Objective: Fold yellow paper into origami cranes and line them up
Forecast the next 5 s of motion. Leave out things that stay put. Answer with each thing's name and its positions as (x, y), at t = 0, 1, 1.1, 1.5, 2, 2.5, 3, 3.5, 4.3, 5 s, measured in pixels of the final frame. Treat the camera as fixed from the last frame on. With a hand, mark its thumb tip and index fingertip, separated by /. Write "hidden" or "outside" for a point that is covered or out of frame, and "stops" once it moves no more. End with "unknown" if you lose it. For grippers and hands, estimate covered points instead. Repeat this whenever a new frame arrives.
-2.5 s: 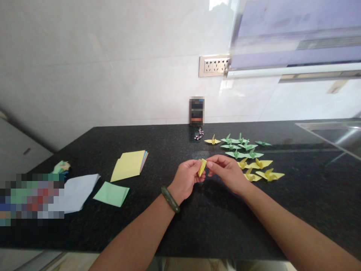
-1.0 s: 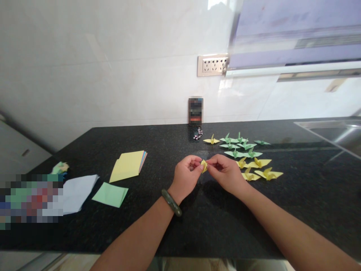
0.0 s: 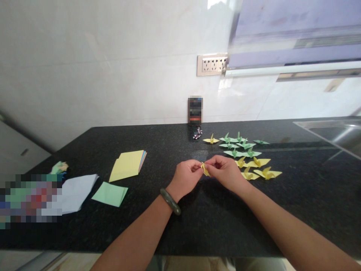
left hand: (205, 169)/(207, 169) (206, 167)/(204, 168) (206, 167)/(204, 168) (208, 169)/(207, 172) (204, 164)/(203, 169) (203, 164)/(204, 164) (205, 167)/(207, 164) (201, 164)/(204, 161) (205, 167)/(207, 165) (202, 161)/(204, 163)
right hand: (205, 165)/(205, 168) (206, 165)/(207, 169) (206, 165)/(207, 170) (207, 167)/(207, 171) (204, 166)/(205, 172) (206, 164)/(208, 167) (207, 163)/(208, 165) (209, 162)/(209, 163) (209, 162)/(212, 169) (208, 162)/(208, 161)

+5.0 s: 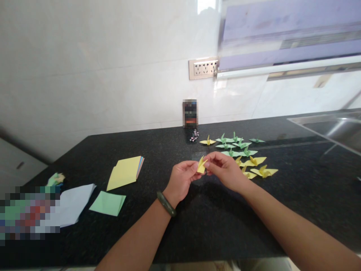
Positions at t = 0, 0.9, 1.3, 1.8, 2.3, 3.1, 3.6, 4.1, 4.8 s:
left hand: (198, 164)/(201, 165) (202, 168)/(202, 170) (203, 169)/(204, 172) (206, 173)/(204, 173) (207, 174)/(204, 175) (208, 173)/(202, 175) (207, 172)/(205, 178) (204, 169)/(201, 180) (195, 160)/(196, 168)
right hand: (204, 164)/(205, 164) (203, 168)/(205, 171) (204, 168)/(207, 172) (206, 167)/(207, 172) (204, 166)/(206, 170) (201, 168)/(204, 174) (201, 168)/(204, 171) (208, 156)/(210, 170) (205, 162)/(206, 170)

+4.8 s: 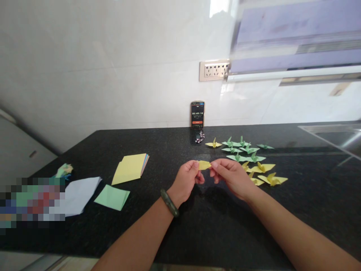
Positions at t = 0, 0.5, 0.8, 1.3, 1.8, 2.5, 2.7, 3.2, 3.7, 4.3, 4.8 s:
yellow origami crane: (204, 165) (208, 164) (208, 165) (208, 171) (206, 172) (206, 174) (209, 171) (210, 170) (208, 172) (207, 172) (208, 175)
left hand: (201, 161)/(201, 170) (207, 167)/(205, 171) (210, 169)/(209, 169) (206, 166)/(203, 158) (205, 165)/(206, 170) (203, 164)/(206, 171) (206, 166)/(211, 171) (214, 175)/(215, 170) (211, 169)/(212, 170) (209, 169)/(211, 173) (209, 171)/(210, 177)
right hand: (212, 164)/(211, 173) (207, 170)/(212, 173) (210, 167)/(208, 166) (209, 169)/(211, 168) (208, 169)/(209, 166) (209, 171)/(204, 173) (211, 167)/(210, 172) (212, 166)/(212, 171) (210, 168)/(211, 173) (208, 168)/(208, 169) (206, 168)/(212, 175)

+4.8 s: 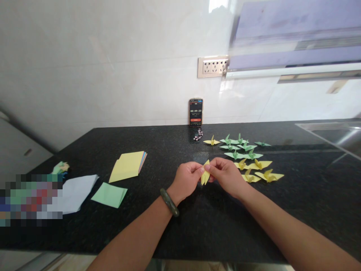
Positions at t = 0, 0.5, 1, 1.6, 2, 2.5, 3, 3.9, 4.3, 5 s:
yellow origami crane: (205, 172) (204, 163) (203, 163) (204, 162) (205, 164) (204, 166) (203, 165) (201, 170) (200, 172) (202, 175)
left hand: (206, 168)/(208, 174) (199, 157)/(200, 164) (204, 163)/(204, 164) (208, 168)/(208, 165) (209, 168)/(208, 167) (206, 168)/(208, 166) (207, 166)/(207, 165) (206, 164)/(208, 165) (205, 162)/(204, 173) (207, 164)/(205, 177)
right hand: (204, 165)/(209, 172) (209, 165)/(208, 167) (206, 164)/(208, 163) (206, 166)/(208, 163) (208, 164)/(209, 165) (210, 169)/(206, 169) (207, 166)/(207, 163) (202, 170)/(205, 175) (205, 165)/(206, 165) (207, 169)/(207, 168)

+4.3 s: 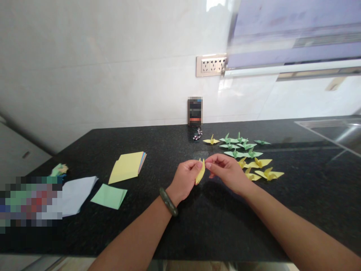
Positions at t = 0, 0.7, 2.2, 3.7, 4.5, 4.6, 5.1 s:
yellow origami crane: (200, 172) (202, 174) (199, 173) (201, 166) (205, 164) (205, 165) (205, 162)
left hand: (205, 162)/(204, 172) (207, 164)/(205, 176) (206, 165)/(204, 169) (204, 164)/(200, 161) (204, 163)/(201, 169) (204, 164)/(201, 170) (200, 162)/(202, 172)
right hand: (205, 165)/(206, 165) (207, 168)/(207, 168) (209, 170)/(206, 172) (207, 163)/(209, 169) (208, 158)/(210, 167) (207, 161)/(211, 170) (210, 162)/(210, 170)

